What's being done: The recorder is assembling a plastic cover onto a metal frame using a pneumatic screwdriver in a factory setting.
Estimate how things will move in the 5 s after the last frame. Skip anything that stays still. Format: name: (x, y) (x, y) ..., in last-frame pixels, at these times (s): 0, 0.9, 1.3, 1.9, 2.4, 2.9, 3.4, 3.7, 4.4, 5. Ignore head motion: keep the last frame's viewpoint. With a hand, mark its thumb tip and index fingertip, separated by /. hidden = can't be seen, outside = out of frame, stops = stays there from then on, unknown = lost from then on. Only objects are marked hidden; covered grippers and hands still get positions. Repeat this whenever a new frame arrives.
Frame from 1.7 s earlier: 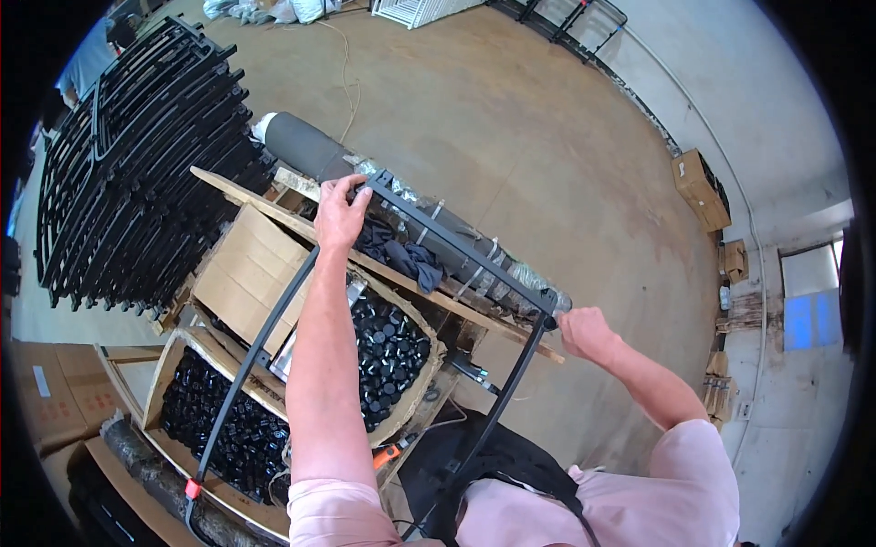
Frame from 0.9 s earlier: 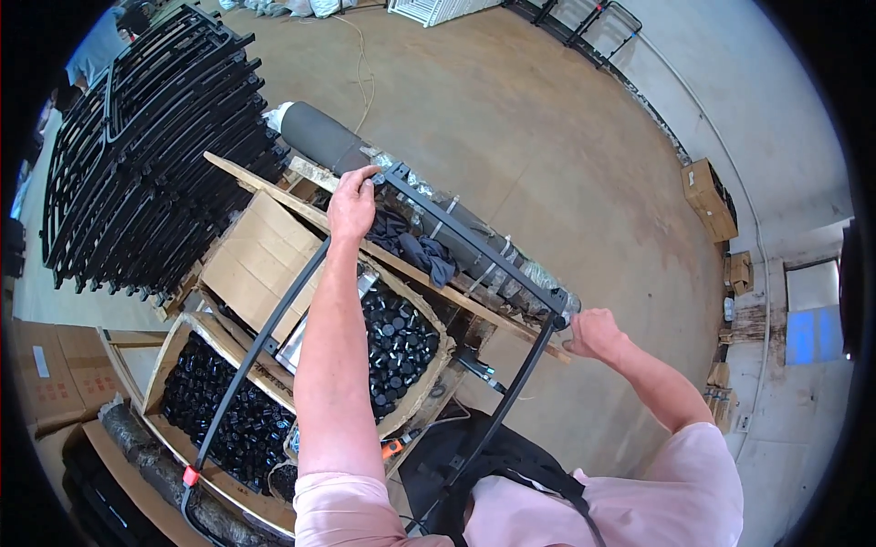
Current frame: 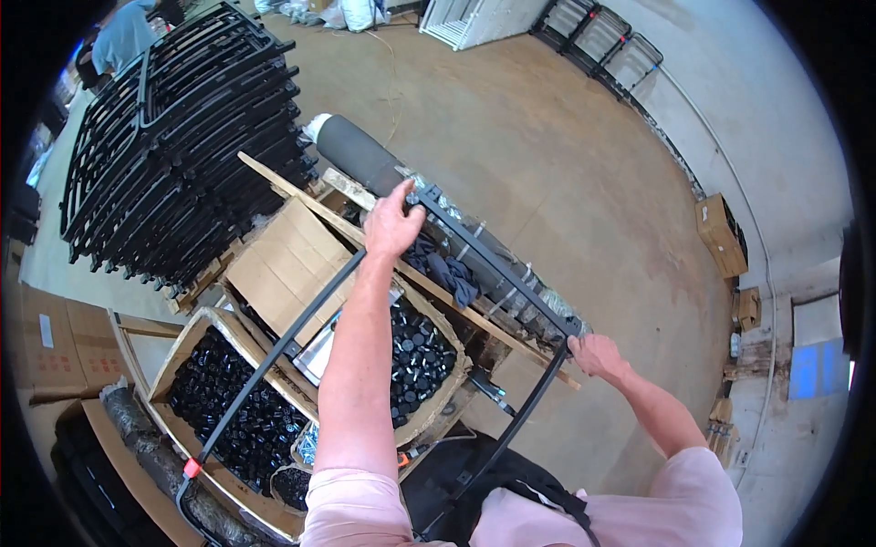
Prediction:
black metal tube frame with red clips: (372, 403) (362, 408) (367, 413) (360, 407) (339, 416) (335, 382) (327, 415) stops
left hand: (418, 208)/(406, 183) (372, 216)/(362, 186) (389, 512)/(386, 516) (405, 519)/(409, 531) (401, 513)/(405, 522) outside outside outside outside outside
right hand: (566, 349)/(583, 353) (560, 332)/(576, 345) (415, 197)/(411, 194) (416, 190)/(416, 185) (398, 183)/(403, 176) (410, 231)/(420, 217) (413, 451)/(421, 434) outside outside outside

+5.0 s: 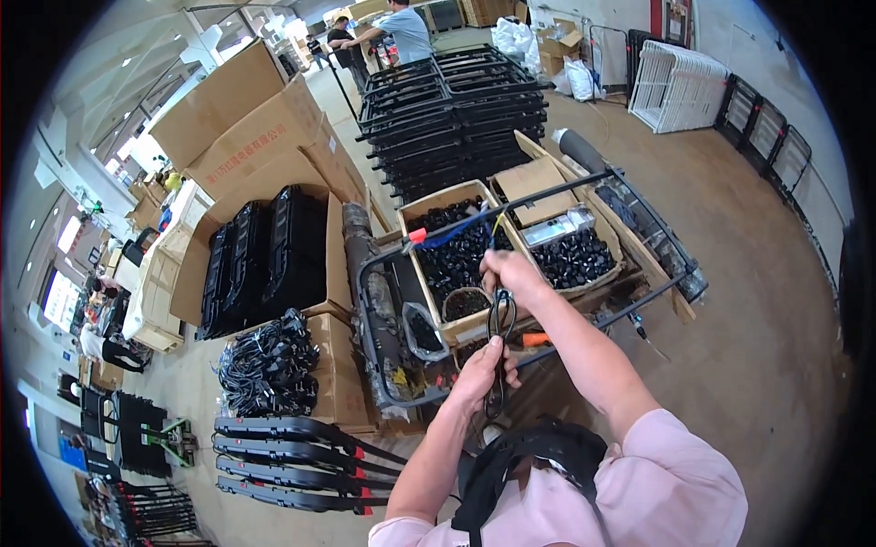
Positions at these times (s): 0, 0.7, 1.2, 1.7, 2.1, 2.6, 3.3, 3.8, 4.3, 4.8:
black power cord with colored wires: (498, 335) (559, 374) (550, 396) (539, 403) (513, 437) (461, 436) (451, 432) (446, 432) (441, 432) (449, 428)
left hand: (498, 339)/(507, 357) (547, 423)/(541, 431) (492, 372)/(492, 345) (493, 406)/(507, 396) (473, 423)/(480, 418) (440, 417)/(447, 414) (439, 409)/(448, 414) (433, 410)/(444, 411) (428, 435)/(431, 433) (451, 445)/(459, 448)
right hand: (486, 255)/(481, 272) (556, 246)/(550, 262) (553, 404)/(556, 418) (547, 410)/(554, 423) (520, 441)/(524, 443) (467, 439)/(474, 438) (454, 438)/(464, 441) (452, 435)/(462, 441) (436, 421)/(441, 434) (431, 387)/(446, 389)

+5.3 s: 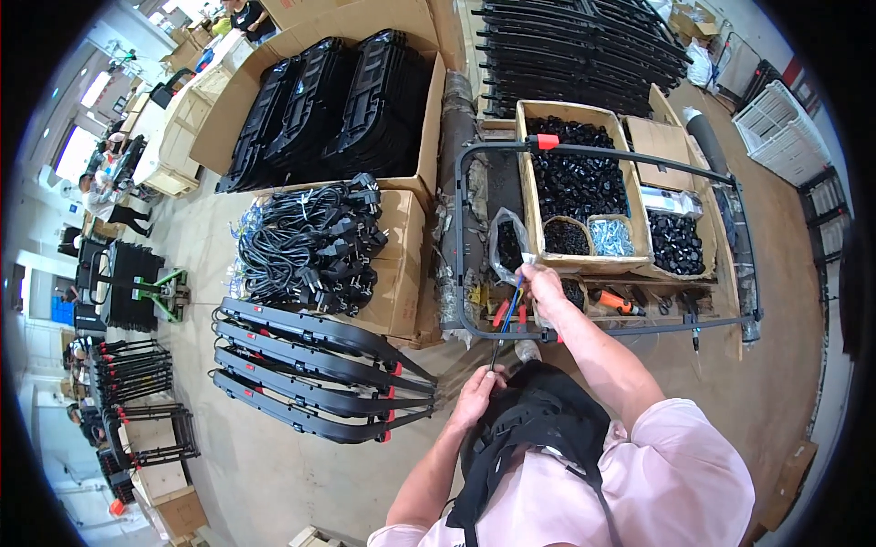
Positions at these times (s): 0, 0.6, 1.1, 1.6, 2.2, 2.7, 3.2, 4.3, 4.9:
black power cord with colored wires: (495, 353) (487, 329) (482, 320) (487, 327) (493, 324) (493, 312) (495, 307) (501, 318) (499, 326)
small black cord clip: hidden hidden hidden hidden hidden hidden hidden (532, 252) (521, 346)
left hand: (492, 374)/(503, 375) (491, 355)/(499, 356) (490, 352)/(497, 354) (495, 349)/(502, 352) (500, 347)/(507, 351) (502, 339)/(508, 344) (504, 336)/(509, 339) (506, 339)/(512, 344) (500, 338)/(503, 343)
right hand: (518, 269)/(512, 279) (482, 267)/(481, 273) (464, 280)/(473, 289) (493, 285)/(495, 284) (496, 242)/(497, 241) (501, 228)/(502, 229) (506, 231)/(507, 227) (538, 258)/(535, 252) (523, 347)/(520, 349)

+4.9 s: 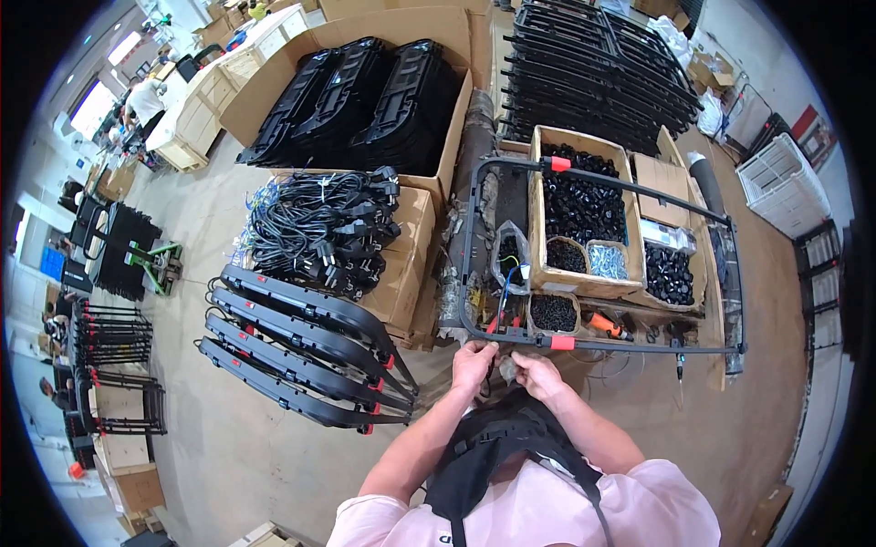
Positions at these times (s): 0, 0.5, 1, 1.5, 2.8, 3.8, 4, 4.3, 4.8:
black power cord with colored wires: (493, 332) (494, 337) (479, 356) (484, 358) (472, 373) (491, 355) (484, 355) (490, 348) (486, 346)
small black cord clip: (512, 354) (497, 348) (492, 352) (486, 356) hidden hidden hidden hidden hidden
red-handled pliers: (505, 321) (505, 321) (505, 321) (505, 321) (505, 321) (510, 326) (513, 347) (516, 381) (512, 377)
left hand: (493, 344)/(495, 350) (493, 344)/(498, 355) (485, 362)/(487, 360) (482, 363)/(486, 357) (480, 364)/(484, 369) (482, 370)/(487, 370) (478, 367)/(483, 366) (484, 358)/(489, 356) (479, 355)/(482, 355)
right hand: (514, 356)/(511, 357) (500, 348)/(496, 353) (492, 355)/(485, 348) (496, 356)/(492, 346) (488, 363)/(485, 359) (501, 329)/(511, 328) (501, 350)/(504, 359) (503, 392)/(508, 389) (503, 396)/(509, 367)

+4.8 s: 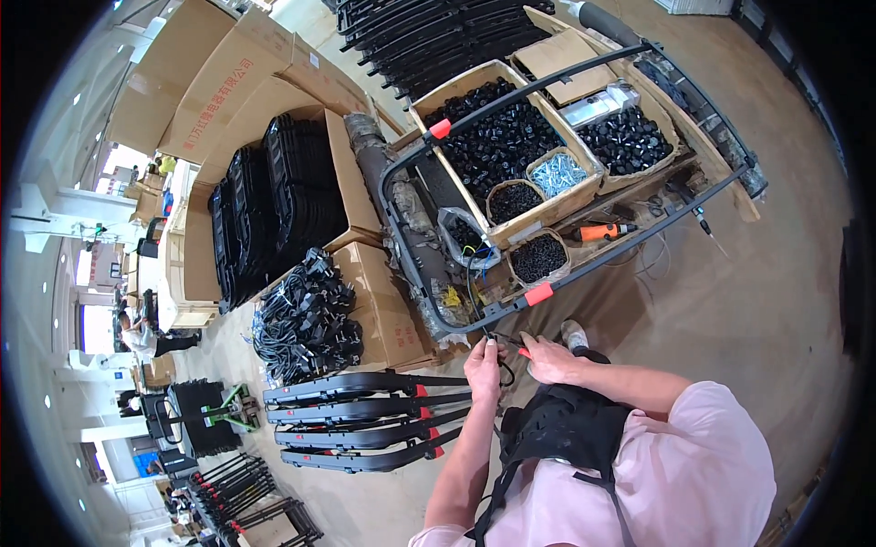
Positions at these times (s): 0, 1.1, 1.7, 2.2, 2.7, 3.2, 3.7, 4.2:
red-handled pliers: (520, 349) (508, 359) (498, 359) (500, 353) (506, 358) (514, 354) (515, 304) (512, 292)
left hand: (491, 340)/(496, 337) (462, 301)/(456, 303) (484, 290)/(476, 299) (484, 288)/(478, 298) (481, 289)/(474, 301) (477, 288)/(472, 302) (480, 294)/(472, 308) (392, 254)/(377, 246)
right hand: (534, 363)/(526, 332) (523, 377)/(505, 335) (509, 371)/(498, 334) (503, 374)/(496, 333) (509, 380)/(502, 334) (531, 371)/(523, 345) (514, 316)/(520, 316) (509, 306)/(514, 311)

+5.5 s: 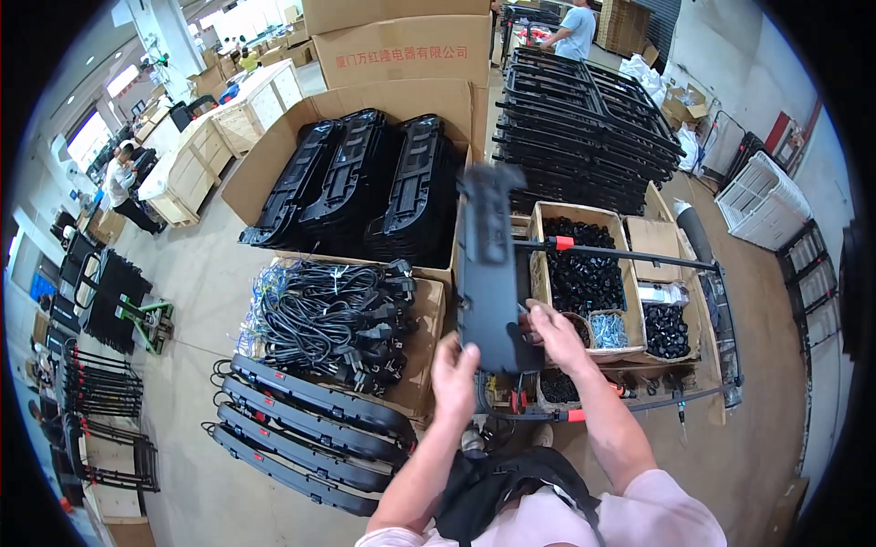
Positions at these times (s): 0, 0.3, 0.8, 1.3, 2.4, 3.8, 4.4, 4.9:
black vented plastic cover: (490, 273) (510, 322) (502, 331) stops
orange pneumatic screwdriver: (615, 388) (615, 388) (615, 388) (615, 388) (616, 385) (608, 438) (589, 476) (606, 358)
handful of small black screws: hidden hidden hidden hidden hidden (550, 407) (540, 399) (528, 389)
left hand: (472, 346)/(463, 334) (493, 393)/(468, 375) (487, 402)/(467, 381) (547, 450)/(547, 447) (557, 394)/(554, 390) (550, 400)/(553, 396) (517, 488)/(514, 471) (514, 381)/(525, 376)
right hand: (533, 314)/(532, 308) (525, 353)/(531, 343) (515, 362)/(522, 350) (614, 431)/(607, 439) (610, 381)/(608, 386) (603, 446)/(590, 442) (572, 499)/(542, 497) (593, 376)/(588, 339)

